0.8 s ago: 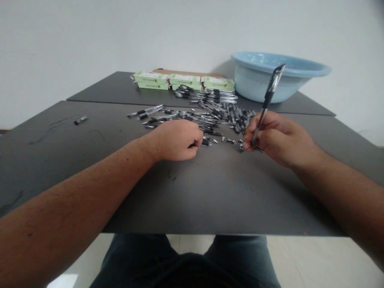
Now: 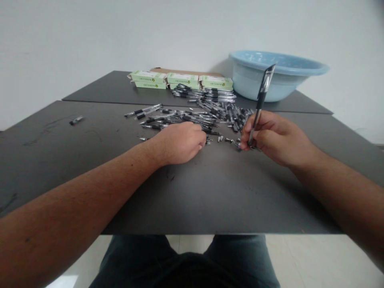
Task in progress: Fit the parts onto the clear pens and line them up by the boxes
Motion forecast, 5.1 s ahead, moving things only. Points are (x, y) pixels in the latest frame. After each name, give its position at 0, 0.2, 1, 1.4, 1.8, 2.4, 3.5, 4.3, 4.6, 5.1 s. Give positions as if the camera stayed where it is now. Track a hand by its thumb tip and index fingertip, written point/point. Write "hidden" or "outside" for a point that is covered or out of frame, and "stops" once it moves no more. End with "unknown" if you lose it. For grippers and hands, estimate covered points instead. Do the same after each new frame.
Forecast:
clear pen with black grip: (259, 108) (257, 109) (208, 196) (211, 169) (213, 171) (237, 168) (260, 128) (232, 129) (227, 132) (228, 132)
clear pen cap with black clip: (268, 78) (265, 79) (196, 217) (200, 179) (202, 182) (241, 171) (271, 113) (221, 118) (212, 124) (209, 127)
thin black ink refill: hidden hidden (184, 111) (183, 111) (183, 113) (197, 136) (210, 119) (214, 155) (214, 160) (203, 158)
clear pen barrel with black grip: hidden hidden (180, 165) (189, 144) (192, 144) stops
left hand: (198, 146)/(199, 148) (201, 143)/(204, 145) (187, 84)/(184, 94) (180, 88)/(180, 92) (183, 92)/(182, 95) (200, 104)/(201, 101) (208, 115)/(207, 114) (213, 157)/(212, 160) (212, 161)/(212, 162) (208, 132)/(211, 123)
right hand: (249, 140)/(248, 130) (248, 140)/(247, 130) (211, 181)/(188, 175) (217, 162)/(199, 150) (218, 163)/(199, 153) (223, 168)/(201, 165) (236, 138)/(229, 146) (235, 135)/(232, 137) stops

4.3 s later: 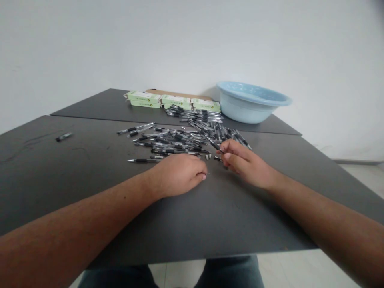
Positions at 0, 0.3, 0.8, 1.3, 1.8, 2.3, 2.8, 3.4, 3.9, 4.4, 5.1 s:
clear pen with black grip: (220, 150) (215, 152) (217, 153) (219, 158) (219, 157) (216, 163) (225, 160) (220, 167) (219, 169) (220, 167) (218, 166)
clear pen cap with black clip: (210, 140) (202, 144) (199, 147) (200, 154) (200, 153) (203, 159) (199, 151) (199, 158) hidden hidden hidden
thin black ink refill: (204, 174) (204, 178) (199, 181) stops
left hand: (203, 176)/(203, 178) (202, 180)/(203, 180) (199, 152)/(201, 144) (203, 156)/(205, 151) (203, 156)/(205, 151) (206, 162)/(209, 158) (192, 148)/(196, 145) (195, 154)/(204, 158) (206, 169)/(203, 170) (207, 167)/(203, 168) (206, 166)/(202, 167)
right hand: (222, 156)/(220, 157) (222, 153)/(219, 158) (224, 155)/(221, 158) (222, 156)/(222, 162) (221, 159)/(220, 162) (217, 167)/(214, 165) (222, 162)/(220, 163) (218, 169)/(215, 167) (217, 172)/(214, 170) (217, 171)/(214, 167) (217, 169)/(216, 166)

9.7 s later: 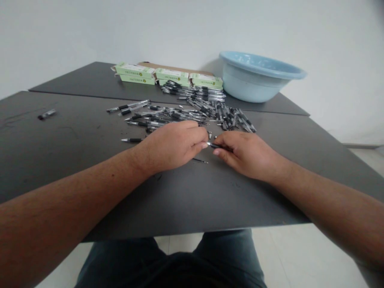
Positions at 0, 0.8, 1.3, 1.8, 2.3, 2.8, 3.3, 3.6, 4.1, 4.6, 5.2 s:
clear pen with black grip: (222, 147) (227, 140) (226, 141) (222, 142) (221, 138) (222, 139) (220, 138) (221, 136) (219, 135) (218, 133) (216, 128)
clear pen cap with black clip: hidden (200, 132) (204, 134) (205, 138) (208, 137) (210, 138) (208, 136) (208, 134) (199, 129) (202, 132) (197, 127)
left hand: (204, 145)/(200, 146) (195, 132)/(202, 128) (198, 133)/(204, 130) (206, 141)/(208, 136) (210, 137)/(210, 135) (216, 136)/(209, 136) (207, 134)/(208, 134) (201, 130)/(203, 129) (201, 125)/(198, 129) (201, 132)/(202, 130) (198, 122)/(195, 127)
right hand: (215, 151)/(213, 149) (223, 142)/(216, 142) (223, 144)/(216, 143) (219, 144)/(212, 144) (221, 142)/(215, 143) (222, 144)/(214, 144) (221, 141)/(213, 141) (222, 140)/(215, 137) (223, 140)/(218, 133) (226, 135)/(223, 138) (226, 136)/(221, 128)

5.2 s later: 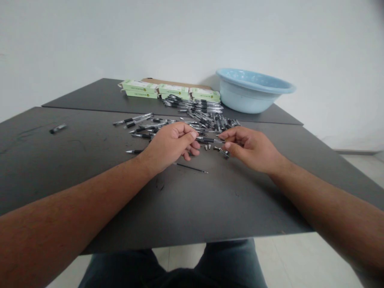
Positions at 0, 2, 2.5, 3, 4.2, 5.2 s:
clear pen with black grip: (215, 140) (195, 94) (188, 102) hidden hidden hidden
clear pen cap with black clip: (197, 138) (186, 94) hidden hidden hidden hidden
thin black ink refill: (191, 168) (191, 168) (191, 168) (191, 168) (200, 171) (221, 205)
left hand: (199, 134)/(196, 138) (195, 131)/(193, 137) (197, 136)/(196, 141) (200, 139)/(198, 143) (195, 168)/(199, 170) (211, 202)/(209, 205)
right hand: (224, 146)/(220, 139) (203, 102)/(204, 98) (200, 95)/(199, 93) (232, 121)/(226, 115) (226, 138)/(219, 133) (205, 167)/(197, 164)

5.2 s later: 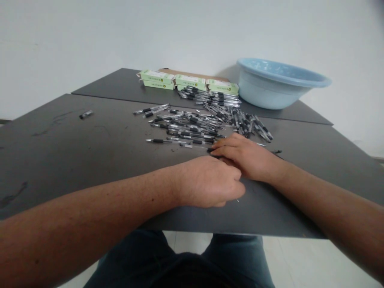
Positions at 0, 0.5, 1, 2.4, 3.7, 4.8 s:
thin black ink refill: (236, 199) (238, 197) (237, 177) (204, 115) (209, 117) hidden
clear pen barrel with black grip: (197, 147) (216, 154) (259, 114) (240, 128) (234, 135) (233, 141)
left hand: (226, 195)/(224, 198) (226, 194)/(226, 192) (227, 174)/(232, 175) (204, 111)/(204, 112) (195, 105)/(197, 106) (221, 142)/(221, 139)
right hand: (220, 160)/(212, 157) (232, 159)/(226, 158) (250, 140)/(255, 134) (241, 133)/(243, 129) (243, 141)/(234, 139) (239, 144)/(230, 140)

